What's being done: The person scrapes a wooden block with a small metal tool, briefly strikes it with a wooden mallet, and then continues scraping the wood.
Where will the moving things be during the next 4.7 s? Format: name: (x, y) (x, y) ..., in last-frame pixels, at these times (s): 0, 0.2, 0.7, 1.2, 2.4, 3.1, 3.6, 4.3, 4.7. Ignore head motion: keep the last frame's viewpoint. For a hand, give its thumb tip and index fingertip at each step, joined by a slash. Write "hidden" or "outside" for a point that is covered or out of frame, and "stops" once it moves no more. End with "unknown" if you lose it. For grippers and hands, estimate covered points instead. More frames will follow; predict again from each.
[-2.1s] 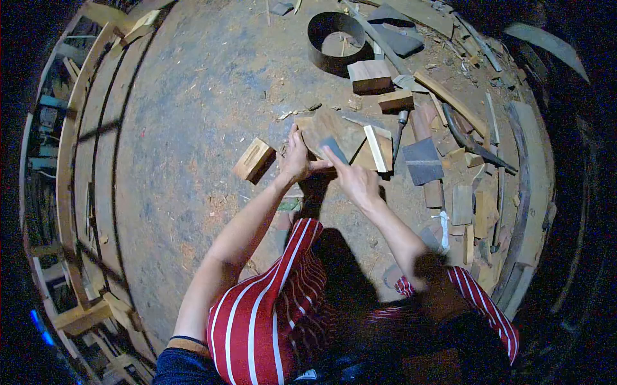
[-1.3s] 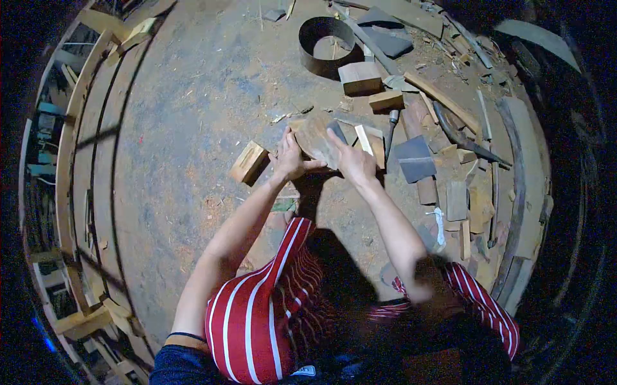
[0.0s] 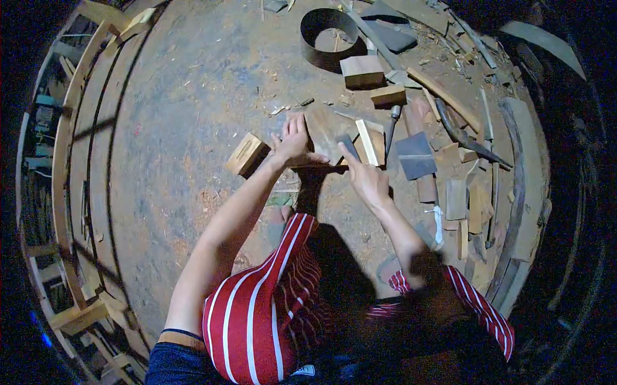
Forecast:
wide chisel with wooden handle: (350, 147) (339, 127) (334, 118) (330, 114) (348, 143) (343, 136) (339, 132) (335, 119) (336, 122)
right hand: (353, 169)/(343, 145) (341, 144)/(331, 123) (335, 132)/(326, 112) (331, 126)/(320, 107) (353, 161)/(341, 139) (348, 156)/(336, 135) (341, 151)/(333, 130) (330, 132)/(325, 114) (333, 140)/(327, 119)

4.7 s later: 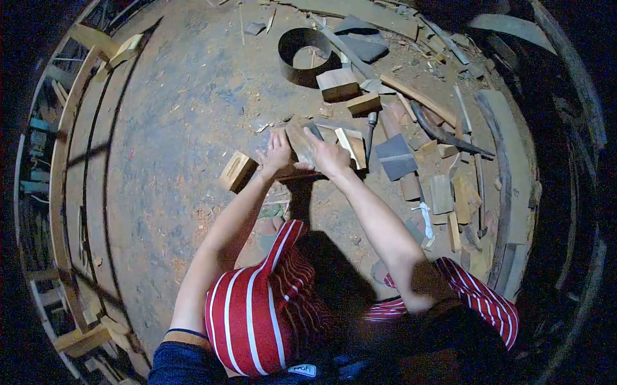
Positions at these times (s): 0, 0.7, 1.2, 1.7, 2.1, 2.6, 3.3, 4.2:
wide chisel with wooden handle: (316, 133) (355, 148) (323, 135) (318, 133) (329, 158) (334, 162) (326, 146) (326, 148)
narrow pale wooden block: (347, 147) (374, 130) stops
right hand: (315, 149)/(307, 131) (355, 157)/(361, 142) (327, 152)/(317, 130) (320, 151)/(314, 129) (334, 174)/(326, 153) (338, 180)/(330, 156) (333, 165)/(324, 143) (329, 166)/(320, 144)

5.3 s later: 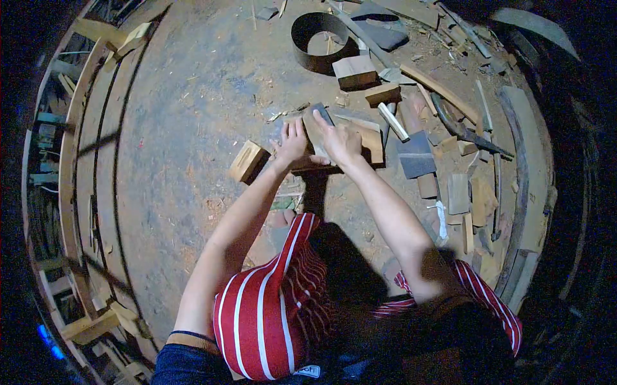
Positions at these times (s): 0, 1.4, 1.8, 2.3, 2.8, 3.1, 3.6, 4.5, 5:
wide chisel with wooden handle: (325, 116) (350, 143) (353, 145) (349, 132) (354, 145) (362, 142) (355, 159) (347, 151) (348, 149)
left hand: (306, 141)/(297, 118) (327, 162)/(294, 118) unknown
right hand: (329, 134)/(319, 113) (350, 158)/(345, 139) (352, 160)/(347, 141) (348, 149)/(343, 129) (357, 158)/(354, 138) (361, 155)/(359, 136) (357, 177)/(355, 154) (346, 165)/(342, 143) (348, 166)/(344, 144)

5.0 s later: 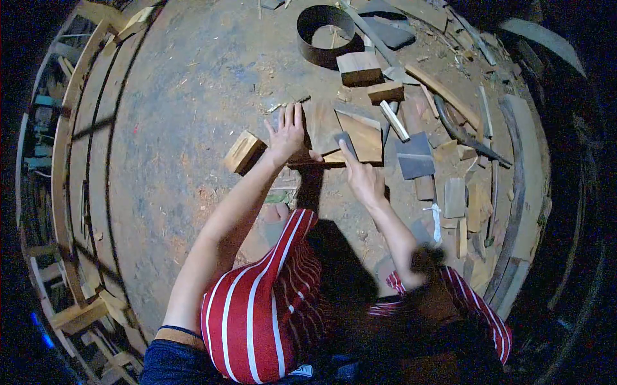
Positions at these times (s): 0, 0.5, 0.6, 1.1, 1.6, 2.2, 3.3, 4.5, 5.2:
wide chisel with wooden handle: (348, 145) (346, 138) (341, 121) (339, 116) (346, 134) (340, 116) (342, 122) (358, 145) (359, 146)
left hand: (315, 154)/(294, 105) (314, 157)/(294, 104) (309, 147)/(294, 104) (316, 156)/(293, 104) (318, 156)/(294, 105) (316, 157)/(294, 105) (315, 154)/(294, 104) (318, 128)/(335, 99) (299, 138)/(320, 107)
right hand: (346, 163)/(343, 140) (347, 155)/(342, 132) (340, 140)/(335, 119) (338, 131)/(333, 111) (347, 152)/(342, 130) (340, 135)/(336, 113) (339, 138)/(337, 116) (357, 162)/(361, 140) (358, 164)/(361, 141)

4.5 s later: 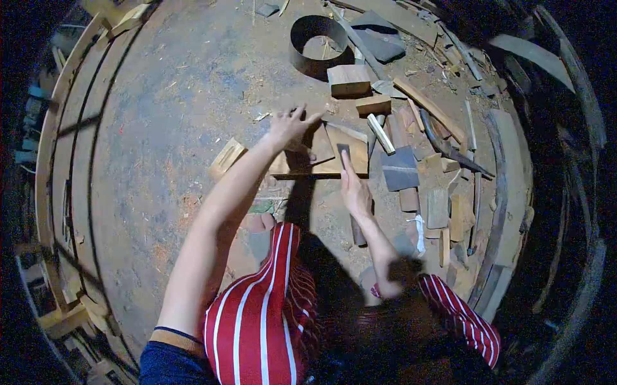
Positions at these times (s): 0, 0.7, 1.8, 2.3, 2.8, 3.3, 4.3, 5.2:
wide chisel with wooden handle: (345, 157) (346, 158) (332, 153) (328, 154) (339, 149) (349, 147) (335, 151) (315, 145)
left hand: (306, 138)/(324, 110) (286, 149)/(310, 118) (298, 177)/(304, 156) (303, 176)/(304, 155) (315, 185)/(331, 163) (326, 194)/(343, 171) (305, 182)/(312, 155) (296, 172)/(300, 152)
right hand: (344, 174)/(348, 152) (344, 176)/(348, 153) (336, 176)/(330, 149) (333, 171)/(325, 144) (325, 155)/(338, 133) (343, 165)/(350, 138) (331, 164)/(337, 139) (319, 163)/(316, 138)

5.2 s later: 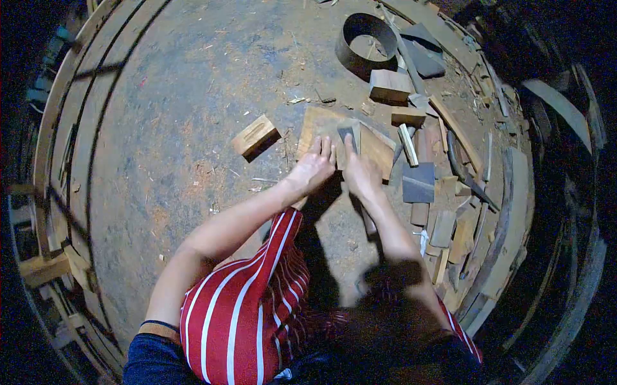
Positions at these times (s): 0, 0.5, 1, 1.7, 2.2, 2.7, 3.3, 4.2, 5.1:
wide chisel with wooden handle: (349, 141) (347, 139) (344, 146) (338, 148) (336, 142) (329, 129) stops
left hand: (324, 163)/(332, 144) (325, 168)/(330, 152) (325, 170)/(331, 153) (320, 174)/(327, 159) (320, 174)/(326, 161) (317, 176)/(321, 167) (316, 174)/(326, 164) stops
right hand: (349, 160)/(351, 135) (347, 159)/(348, 133) (342, 163)/(343, 140) (336, 165)/(337, 140) (335, 160)/(332, 135) (324, 156)/(325, 128) (328, 153)/(322, 130) (331, 152)/(322, 130) (334, 156)/(325, 130)

